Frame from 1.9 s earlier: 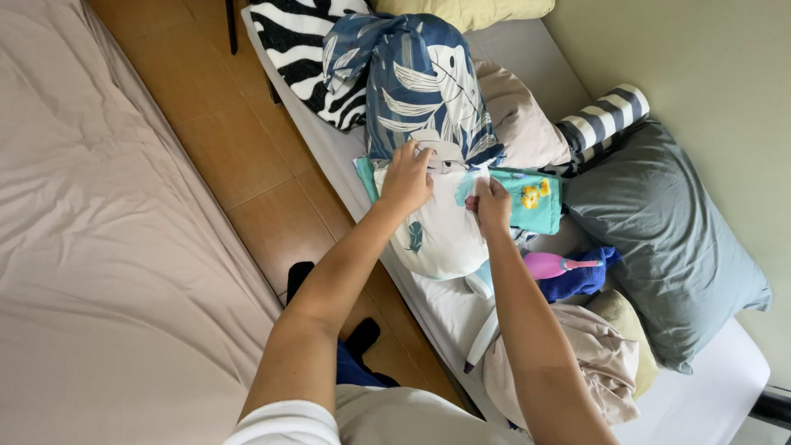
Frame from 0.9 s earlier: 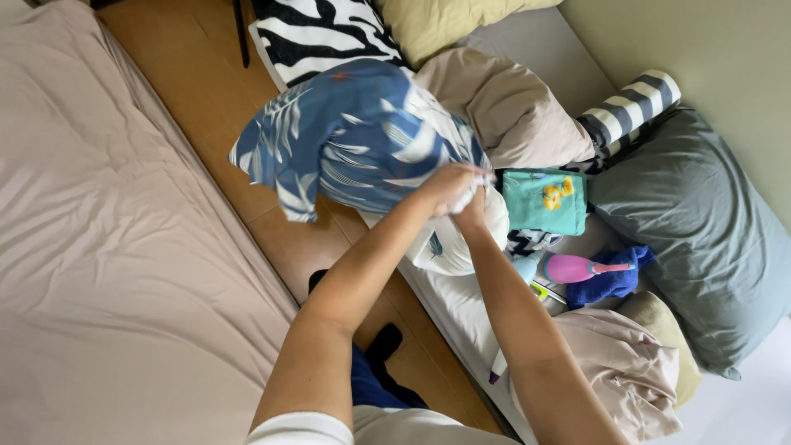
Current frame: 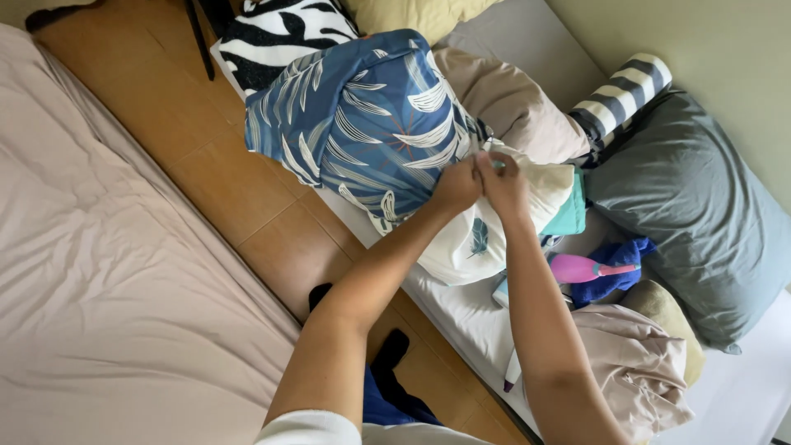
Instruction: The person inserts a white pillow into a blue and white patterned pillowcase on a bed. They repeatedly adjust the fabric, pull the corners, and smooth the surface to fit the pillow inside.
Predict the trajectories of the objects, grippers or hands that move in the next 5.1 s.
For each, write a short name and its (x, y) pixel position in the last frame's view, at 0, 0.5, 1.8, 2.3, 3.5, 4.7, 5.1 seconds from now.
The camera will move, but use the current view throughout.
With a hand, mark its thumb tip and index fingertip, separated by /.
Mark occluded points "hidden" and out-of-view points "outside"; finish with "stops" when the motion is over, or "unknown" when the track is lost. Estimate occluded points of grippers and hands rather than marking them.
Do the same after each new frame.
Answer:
blue and white leaf-patterned pillowcase: (368, 121) (375, 106) (346, 107) (384, 101) (424, 102) (426, 105) (434, 104)
white pillow with teal feather print: (484, 220) (484, 204) (443, 247) (436, 260) (448, 230) (463, 245) (451, 250)
left hand: (471, 166)/(469, 165) (410, 195)/(408, 190) (482, 152)/(485, 153) (478, 167)/(478, 166) (408, 186)/(405, 167) (464, 169)/(460, 171) (475, 183)/(472, 177)
right hand: (483, 157)/(489, 157) (489, 170)/(496, 167) (481, 182)/(482, 187) (458, 203)/(482, 186) (490, 179)/(488, 177) (488, 193)/(507, 187) (469, 216)/(480, 207)

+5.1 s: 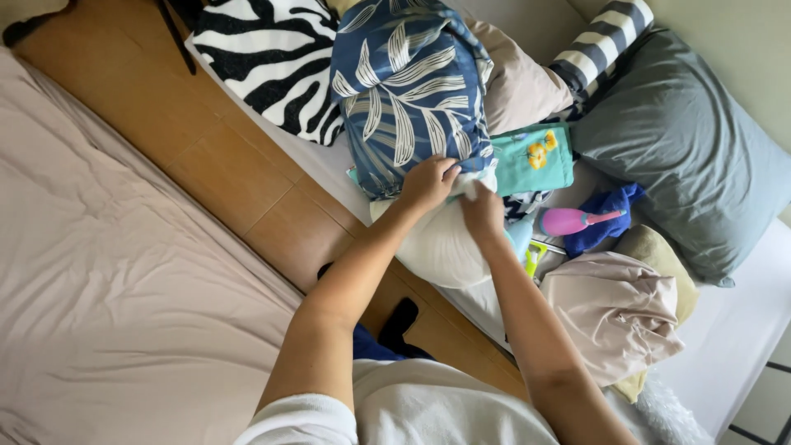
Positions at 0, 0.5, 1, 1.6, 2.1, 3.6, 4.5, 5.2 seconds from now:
blue and white leaf-patterned pillowcase: (408, 93) (419, 89) (371, 83) (324, 71) (353, 65) (404, 56) (394, 21) (407, 25)
white pillow with teal feather print: (442, 235) (441, 233) (434, 218) (414, 202) (409, 196) (491, 151) (476, 148) (457, 164)
left hand: (458, 169)/(455, 163) (484, 172)/(487, 163) (474, 166)/(474, 156) (419, 152)/(427, 142) outside (423, 161)/(418, 145) (439, 101)/(445, 95) (422, 117)/(425, 119)
right hand: (458, 200)/(468, 190) (465, 159)/(504, 129) (472, 143)/(476, 126) (442, 128)/(447, 131) (459, 133)/(455, 121) (445, 174)/(463, 160) (459, 127)/(467, 117) (439, 139)/(448, 131)

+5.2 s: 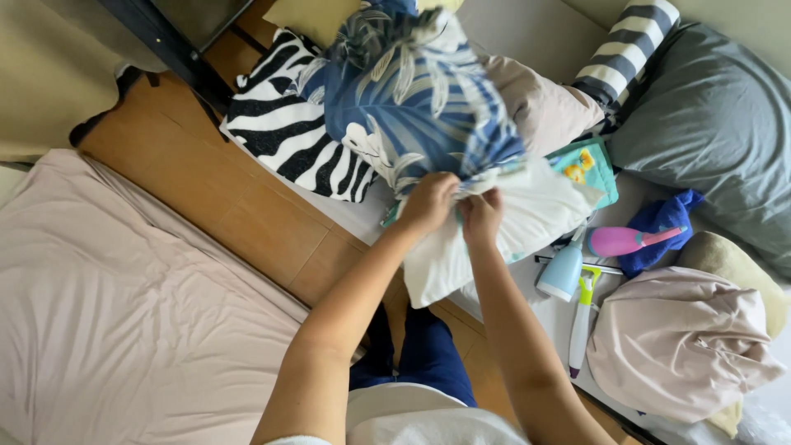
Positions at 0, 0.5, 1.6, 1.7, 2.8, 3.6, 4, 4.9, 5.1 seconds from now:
blue and white leaf-patterned pillowcase: (423, 105) (407, 116) (399, 133) (415, 116) (469, 106) (440, 83) (431, 99) (429, 119) (439, 122)
white pillow with teal feather print: (494, 220) (472, 239) (461, 260) (464, 250) (541, 233) (490, 224) (470, 229) (481, 239) (497, 239)
left hand: (452, 187)/(455, 188) (476, 202)/(475, 200) (478, 188)/(483, 196) (487, 189)/(492, 195) (512, 165)/(516, 164) (504, 132)/(494, 123) (499, 166)/(506, 160) (485, 185)/(484, 187) (509, 193)/(509, 190)
right hand: (472, 192)/(479, 183) (479, 218)/(511, 206) (472, 194)/(462, 186) (484, 190)/(475, 181) (519, 216)/(531, 199) (495, 186)/(494, 174) (454, 180)/(450, 171) (499, 219)/(500, 202) (465, 239)/(508, 212)

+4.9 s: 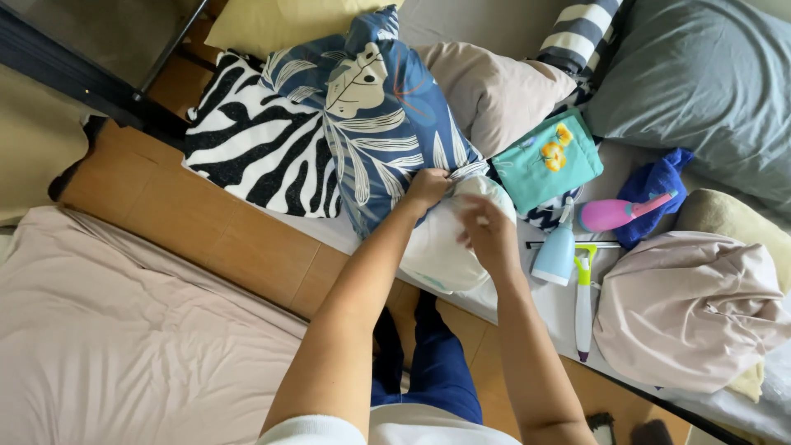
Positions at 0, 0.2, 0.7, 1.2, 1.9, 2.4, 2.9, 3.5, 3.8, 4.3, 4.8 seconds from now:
blue and white leaf-patterned pillowcase: (386, 121) (395, 123) (419, 117) (425, 116) (435, 113) (437, 116) (337, 123) (329, 123) (327, 119) (350, 106) (345, 112)
white pillow with teal feather print: (457, 235) (470, 235) (483, 229) (483, 226) (513, 217) (517, 212) (431, 231) (432, 227) (431, 224) (439, 207) (441, 206)
left hand: (453, 180)/(453, 181) (477, 185)/(478, 182) (437, 206)/(431, 199) (463, 198)/(459, 196) (460, 215)/(461, 206) (427, 215)/(427, 203) (422, 165)/(420, 164) (404, 178)/(404, 177) (394, 166)/(392, 165) (423, 190)/(421, 189) (400, 178)/(405, 168)
right hand: (464, 218)/(464, 199) (435, 240)/(477, 206) (470, 201)/(480, 197) (481, 184)/(482, 176) (440, 252)/(472, 226) (463, 228)/(463, 216) (432, 205)/(432, 197) (415, 198)/(421, 194) (415, 194)/(416, 180) (445, 148)/(440, 151) (411, 210)/(417, 168)

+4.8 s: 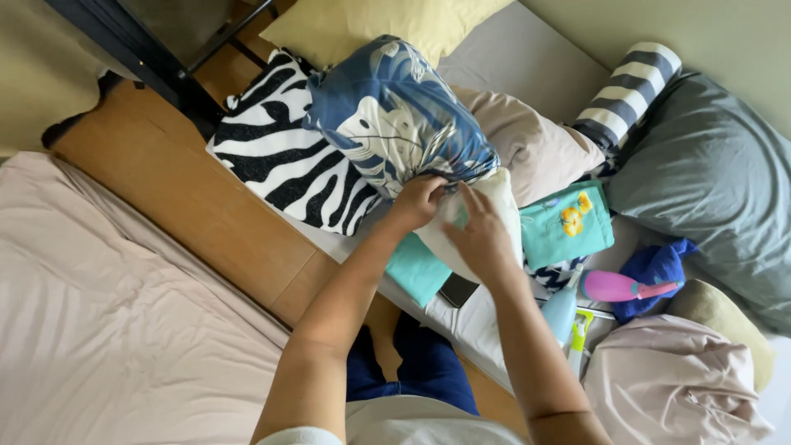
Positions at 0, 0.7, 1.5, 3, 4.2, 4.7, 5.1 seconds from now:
blue and white leaf-patterned pillowcase: (402, 117) (371, 145) (431, 165) (333, 218) (347, 217) (361, 224) (352, 222)
white pillow with teal feather print: (476, 225) (470, 260) (503, 280) (460, 292) (464, 286) stops
left hand: (440, 191)/(446, 182) (394, 237)/(386, 220) (428, 241)/(431, 226) (403, 227)/(415, 214) (453, 268)/(452, 240) (324, 188)/(314, 185) (420, 203)/(410, 200)
right hand: (449, 223)/(464, 184) (454, 208)/(464, 184) (446, 291)/(470, 254) (409, 246)/(413, 231) (460, 208)/(450, 209) (459, 205)/(454, 212) (456, 214)/(450, 212)

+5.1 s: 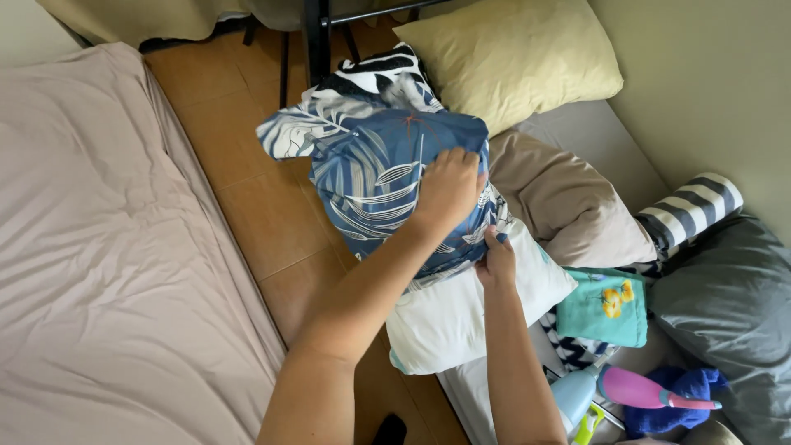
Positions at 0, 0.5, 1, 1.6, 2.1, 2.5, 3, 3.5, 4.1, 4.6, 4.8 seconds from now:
blue and white leaf-patterned pillowcase: (402, 179) (402, 190) (401, 193) (420, 186) (414, 208) (412, 203) (382, 190) (387, 184) (401, 187) (447, 175) (458, 169)
white pillow with teal feather print: (470, 297) (480, 306) (484, 304) (488, 304) (485, 322) (488, 317) (481, 293) (482, 292) (479, 297) (477, 305) (470, 300)
left hand: (484, 171)/(476, 166) (464, 189)/(462, 189) (474, 216)/(467, 216) (475, 179)/(470, 178) (480, 184)/(480, 179) (512, 232)/(512, 228) (450, 196)/(440, 175) (440, 176)/(440, 170) (477, 228)/(474, 224) (468, 250)/(472, 238) (400, 210)/(401, 195)
right hand: (492, 226)/(486, 224) (488, 195)/(495, 188) (484, 184)/(480, 185) (505, 193)/(503, 194) (493, 202)/(486, 190) (499, 202)/(493, 196) (468, 210)/(469, 204) (479, 212)/(465, 228) (480, 192)/(485, 176) (541, 149)/(541, 136) (555, 149)/(559, 140)

